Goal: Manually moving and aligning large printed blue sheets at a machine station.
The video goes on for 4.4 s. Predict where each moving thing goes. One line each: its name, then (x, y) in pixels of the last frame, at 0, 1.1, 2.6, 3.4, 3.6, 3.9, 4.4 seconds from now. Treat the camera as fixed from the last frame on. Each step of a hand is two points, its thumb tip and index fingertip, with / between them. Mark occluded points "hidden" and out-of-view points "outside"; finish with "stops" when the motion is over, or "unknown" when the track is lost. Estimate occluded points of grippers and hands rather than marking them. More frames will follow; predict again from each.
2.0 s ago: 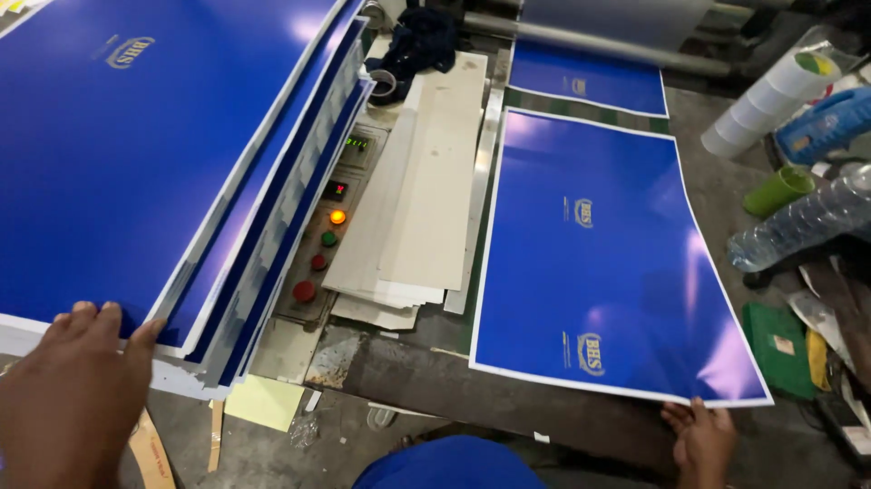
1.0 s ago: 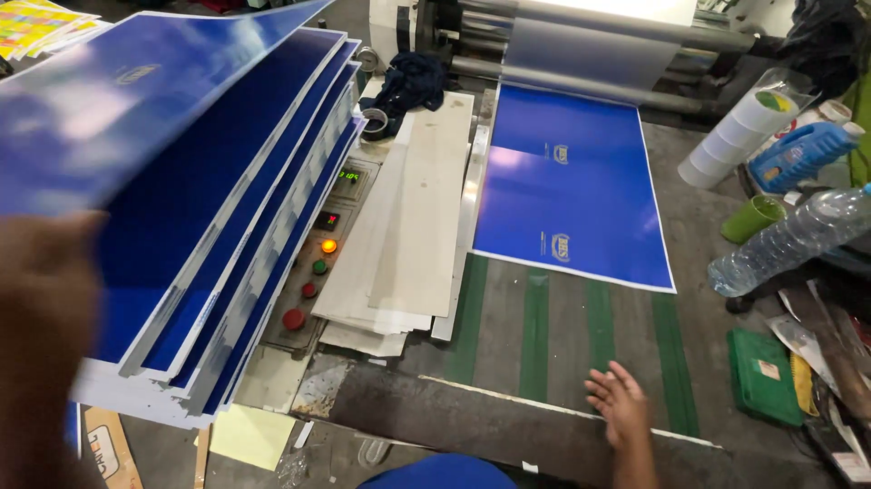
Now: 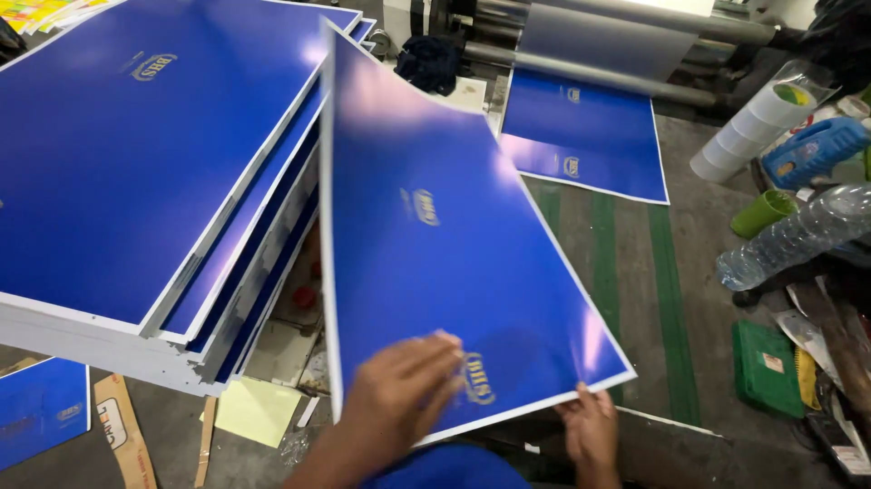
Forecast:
blue printed sheet: (442, 258) (586, 242) (544, 146) stops
blue printed sheet: (136, 143) (174, 143) (409, 239) (587, 291) (590, 291) (581, 268) (410, 96)
blue printed sheet: hidden hidden (114, 203) (114, 203) (143, 199) (165, 158) hidden
left hand: (455, 381)/(454, 352) (139, 298)/(129, 303) (480, 390)/(477, 357) (166, 308)/(122, 302) (126, 316)/(106, 310) (73, 277)/(77, 297) unknown
right hand: (581, 387)/(581, 382) (663, 370)/(662, 367) (548, 376)/(545, 373) (691, 441)/(695, 425) (691, 451)/(693, 443) (661, 409)/(667, 400) (613, 371)/(628, 364)

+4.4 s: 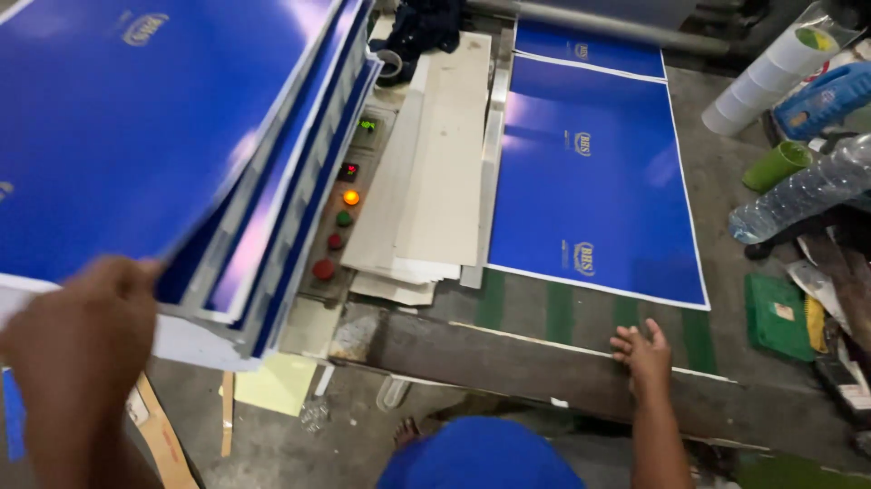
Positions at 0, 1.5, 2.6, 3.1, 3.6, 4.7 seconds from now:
blue printed sheet: hidden (204, 160) (589, 236) (586, 152) (593, 101) (593, 101)
blue printed sheet: hidden outside outside (143, 74) (146, 92) (265, 165)
right hand: (635, 328)/(648, 320) (451, 316)/(452, 301) (686, 373)/(687, 367) (654, 282)/(668, 283) (548, 287)/(565, 266) (424, 331)/(426, 308)

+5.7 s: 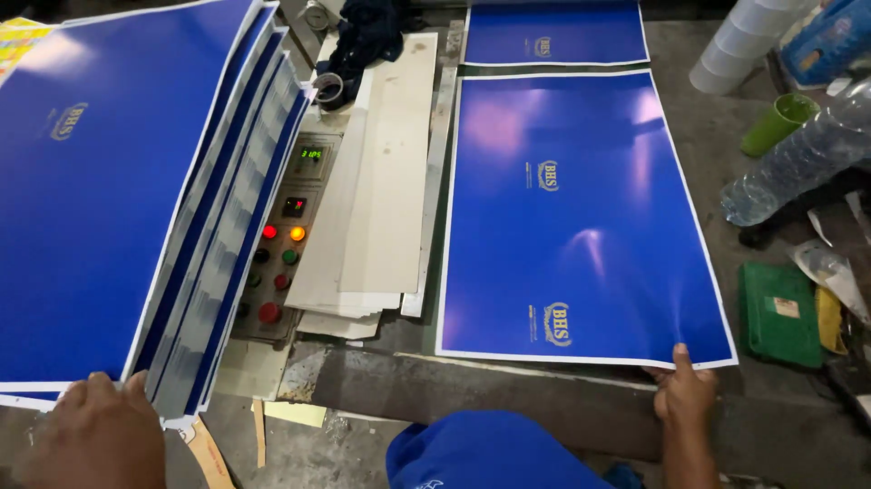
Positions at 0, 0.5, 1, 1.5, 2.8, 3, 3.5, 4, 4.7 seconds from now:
blue printed sheet: (569, 217) (558, 166) (471, 57) (471, 57) (471, 57) (471, 57) (471, 57) hidden hidden
blue printed sheet: (95, 183) (87, 185) (96, 213) (111, 261) (497, 252) (490, 239) (441, 179) stops
blue printed sheet: hidden hidden (135, 211) (135, 211) (60, 201) (61, 203) (48, 185) (11, 188) (233, 255)
left hand: (135, 382)/(85, 406) (44, 392)/(40, 409) unknown
right hand: (676, 346)/(684, 336) (639, 280)/(643, 273) (592, 312)/(604, 293) (394, 387)/(388, 344) (662, 381)/(665, 370) (641, 358)/(642, 353) (620, 327)/(631, 316) (555, 320)/(557, 304) (486, 334)/(477, 335)

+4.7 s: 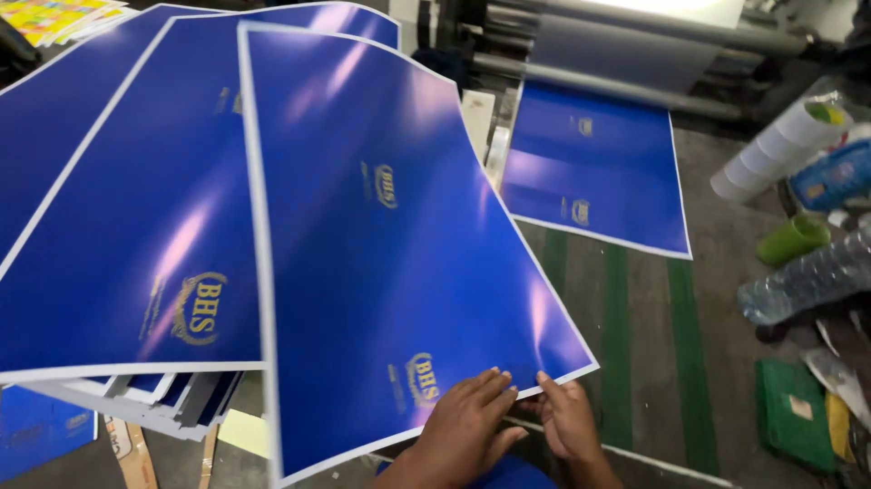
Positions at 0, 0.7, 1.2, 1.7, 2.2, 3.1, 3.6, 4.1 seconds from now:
blue printed sheet: (388, 251) (609, 291) (628, 289) (627, 236) (719, 167) stops
blue printed sheet: (157, 211) (261, 183) (276, 189) (284, 190) (379, 217) (548, 291) (613, 309) (631, 304)
left hand: (518, 434)/(515, 390) (338, 356)/(348, 292) (357, 319)/(367, 292) (404, 313)/(400, 284) (511, 356)/(506, 329) (224, 307)/(177, 298) (120, 365)/(76, 356) unknown
right hand: (542, 374)/(531, 374) (691, 455)/(699, 444) (698, 463)/(701, 454) (673, 361)/(669, 356) (547, 388)/(540, 360) (666, 429)/(668, 411) (730, 459)/(735, 440) (730, 472)/(734, 459)

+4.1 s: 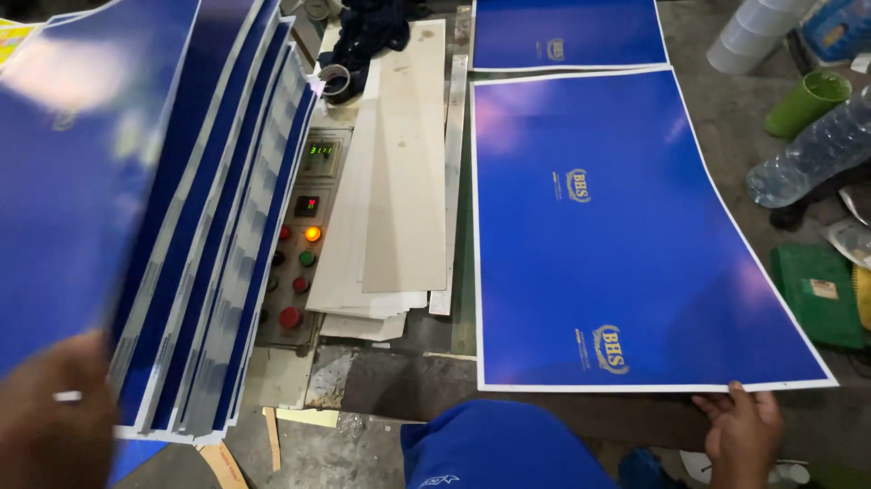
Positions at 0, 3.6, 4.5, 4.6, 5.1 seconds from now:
blue printed sheet: (606, 238) (563, 13) hidden hidden hidden
blue printed sheet: hidden (577, 177) (502, 37) stops
blue printed sheet: hidden hidden (266, 272) (301, 279) (479, 266)
right hand: (735, 383)/(738, 370) (672, 303)/(667, 300) (517, 347)/(512, 337) (533, 333)/(526, 329) (662, 339)/(661, 328)

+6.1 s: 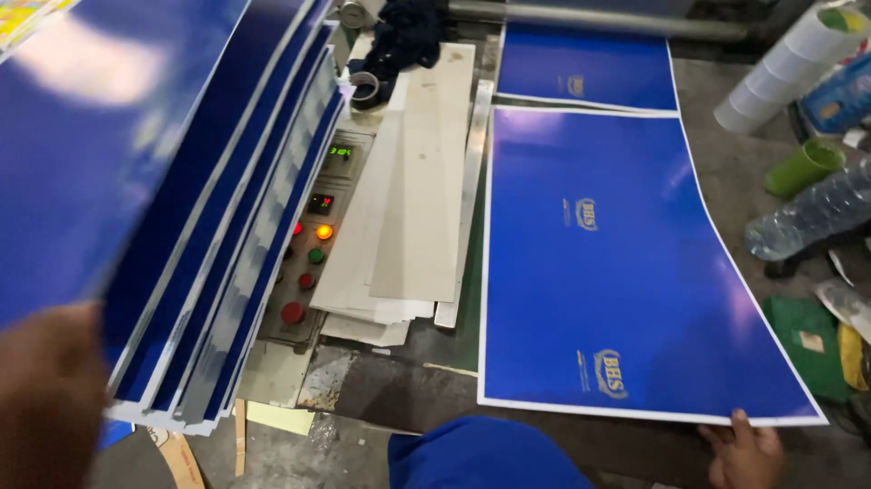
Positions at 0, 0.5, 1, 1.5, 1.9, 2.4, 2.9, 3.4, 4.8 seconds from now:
blue printed sheet: (612, 265) (590, 211) (556, 89) (556, 89) (556, 89) (556, 89) (556, 89) (556, 89) hidden
blue printed sheet: (111, 191) (177, 209) (176, 235) (285, 238) (337, 245) (578, 280) (608, 304) (598, 232) (460, 141)
blue printed sheet: hidden hidden outside outside outside outside outside (116, 229) (384, 227)
right hand: (736, 413)/(738, 403) (679, 333)/(674, 334) (588, 345)/(585, 331) (497, 362)/(483, 349) (537, 362)/(537, 354) (688, 427)/(696, 406) (730, 465)/(733, 456) (674, 351)/(678, 338) (557, 329)/(556, 318)

